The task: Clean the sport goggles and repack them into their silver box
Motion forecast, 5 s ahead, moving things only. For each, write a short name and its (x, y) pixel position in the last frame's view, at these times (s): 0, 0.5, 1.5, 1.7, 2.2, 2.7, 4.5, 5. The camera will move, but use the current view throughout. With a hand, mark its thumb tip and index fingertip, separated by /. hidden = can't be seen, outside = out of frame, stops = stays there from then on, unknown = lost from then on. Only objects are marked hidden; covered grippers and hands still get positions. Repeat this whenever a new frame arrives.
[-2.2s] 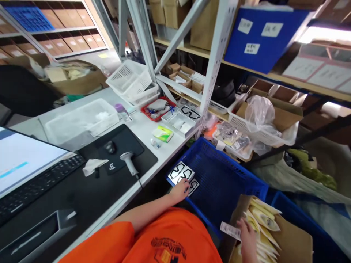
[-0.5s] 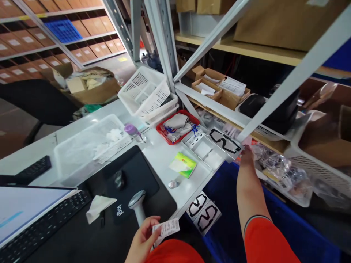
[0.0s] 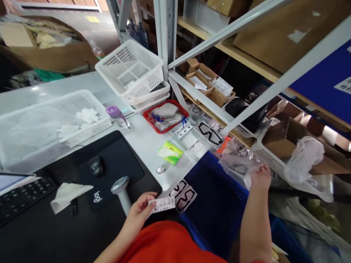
silver goggles box: hidden (215, 256) outside outside outside outside hidden hidden
translucent plastic bag: hidden (215, 259) outside outside outside outside hidden hidden
white printed label: (162, 204) outside outside outside outside outside hidden hidden
left hand: (157, 199)/(154, 205) outside outside outside outside outside unknown

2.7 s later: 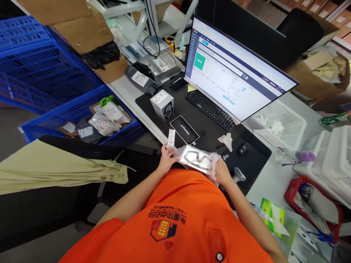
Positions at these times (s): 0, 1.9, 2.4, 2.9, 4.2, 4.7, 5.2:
silver goggles box: (197, 159) hidden hidden hidden (224, 160) (218, 162) (211, 164)
translucent plastic bag: (202, 161) (232, 171) (244, 176) (230, 149) (202, 145) (199, 145) (202, 137)
white printed label: (171, 138) (174, 121) (182, 115) (191, 110) (200, 121) (199, 117) (206, 114)
left hand: (180, 158)/(169, 143) (178, 145)/(169, 126) (188, 140)/(176, 120) (197, 134)/(187, 114) (206, 145)/(199, 127) (203, 136)/(194, 123) (203, 123)/(198, 118)

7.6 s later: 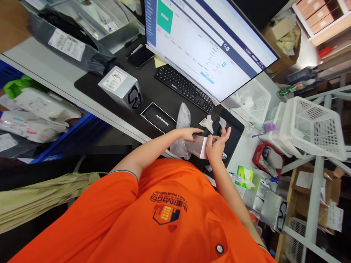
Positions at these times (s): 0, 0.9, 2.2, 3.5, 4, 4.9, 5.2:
silver goggles box: (197, 146) (209, 149) (212, 148) (211, 146) (210, 146) (210, 150) (210, 150)
white printed label: (223, 126) (239, 143) (209, 151) stops
left hand: (194, 142)/(204, 132) (208, 150)/(208, 132) (208, 147)/(202, 155) (208, 142)/(201, 151) (208, 140)/(207, 139) (207, 146)/(205, 140) (205, 161)/(204, 139)
right hand: (210, 136)/(231, 127) (236, 153)/(259, 152) (213, 146)/(219, 146) (213, 144)/(218, 147) (212, 144)/(217, 146) (207, 161)/(214, 156) (207, 162)/(214, 157)

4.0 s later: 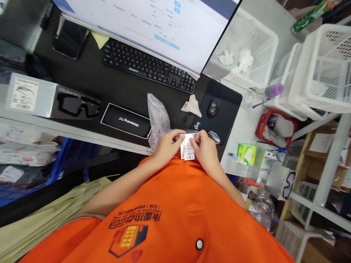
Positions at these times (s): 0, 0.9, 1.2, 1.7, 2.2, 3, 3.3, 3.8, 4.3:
left hand: (184, 136)/(185, 133) (185, 143)/(184, 134) (186, 160)/(183, 133) stops
right hand: (192, 139)/(197, 141) (190, 158)/(195, 153) (191, 159)/(196, 154) (190, 160)/(189, 153) (189, 159)/(187, 156) (190, 152)/(188, 154) stops

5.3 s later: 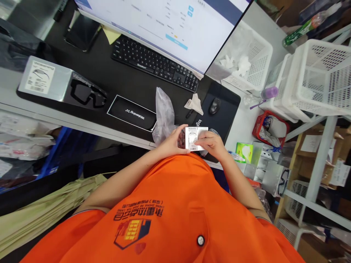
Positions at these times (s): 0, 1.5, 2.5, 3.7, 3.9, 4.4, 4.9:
left hand: (189, 153)/(188, 126) (193, 150)/(192, 121) (191, 149)/(196, 147) (193, 150)/(196, 131) stops
right hand: (198, 142)/(194, 145) (204, 151)/(199, 147) (201, 150)/(195, 147) (196, 144)/(192, 145) stops

